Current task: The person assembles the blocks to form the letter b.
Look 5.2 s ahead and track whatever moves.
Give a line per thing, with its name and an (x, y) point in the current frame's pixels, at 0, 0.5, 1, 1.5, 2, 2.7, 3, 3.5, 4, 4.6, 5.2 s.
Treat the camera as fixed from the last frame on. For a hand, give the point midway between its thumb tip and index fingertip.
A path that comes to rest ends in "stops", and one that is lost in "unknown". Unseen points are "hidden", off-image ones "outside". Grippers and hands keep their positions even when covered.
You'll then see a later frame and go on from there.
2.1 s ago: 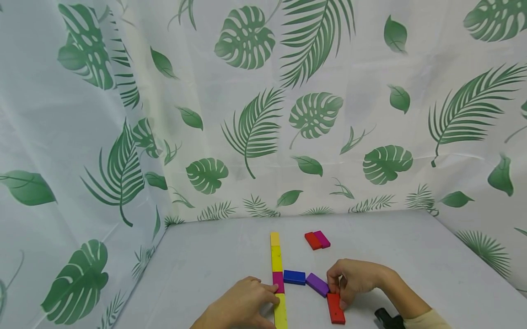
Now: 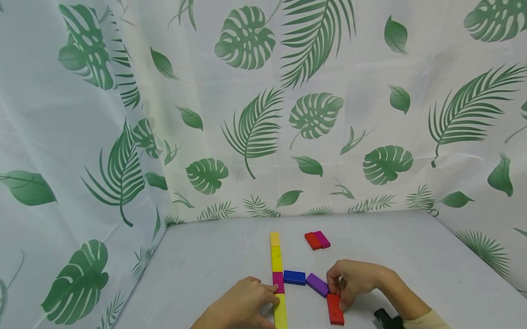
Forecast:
magenta block: (322, 239) (322, 239) (322, 239) (322, 239) (322, 239) (322, 240) (322, 241) (323, 241) (326, 242) (331, 248) (333, 256)
right hand: (344, 297) (344, 297) (336, 279) (328, 260) (325, 246) (320, 238) (321, 239) (325, 240) (331, 243) (336, 249) (339, 256)

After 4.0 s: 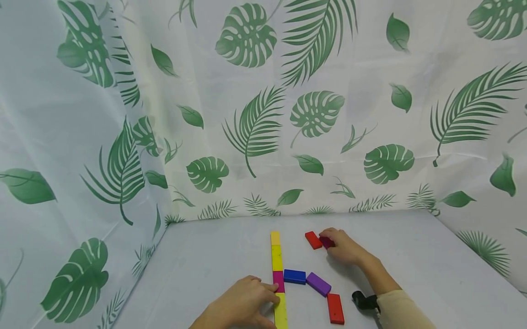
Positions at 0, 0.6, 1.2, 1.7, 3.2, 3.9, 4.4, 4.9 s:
magenta block: (327, 241) (331, 247) (333, 256) (333, 256) (323, 275) (315, 303) (311, 313) (312, 321)
right hand: (331, 242) (337, 248) (339, 255) (339, 257) (325, 273) (319, 302) (313, 312) (311, 318)

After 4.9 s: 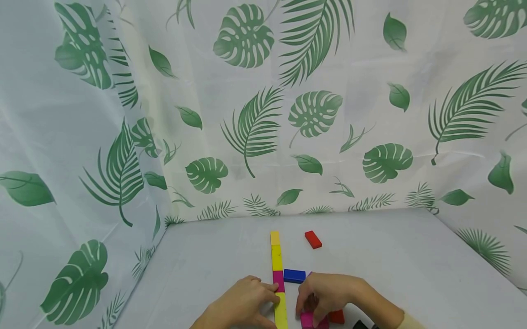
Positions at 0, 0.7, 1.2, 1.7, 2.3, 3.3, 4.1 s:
magenta block: (311, 320) (313, 324) (314, 325) (318, 326) stops
right hand: (311, 317) (316, 324) (317, 325) (322, 328) (323, 328) (324, 326) (321, 322)

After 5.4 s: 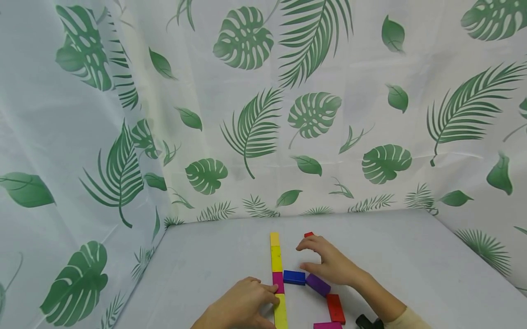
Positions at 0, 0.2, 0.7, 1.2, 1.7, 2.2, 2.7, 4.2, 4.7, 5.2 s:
red block: (310, 236) (310, 236) (310, 236) (313, 241) (312, 241) (314, 244) (316, 247) (319, 250) (318, 249) (311, 250)
right hand: (306, 259) (309, 251) (316, 246) (317, 241) (317, 240) (319, 244) (322, 248) (326, 251) (323, 249) (316, 250)

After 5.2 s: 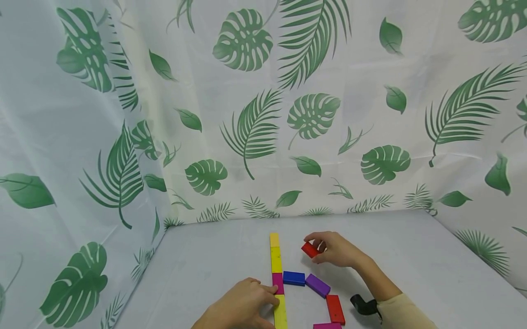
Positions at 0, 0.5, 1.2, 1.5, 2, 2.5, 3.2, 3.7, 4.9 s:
red block: (310, 250) (305, 257) (300, 266) (299, 270) (297, 276) (297, 293) (297, 302) (298, 308) (297, 317)
right hand: (316, 251) (310, 257) (305, 266) (303, 271) (303, 278) (303, 293) (304, 303) (304, 309) (304, 317)

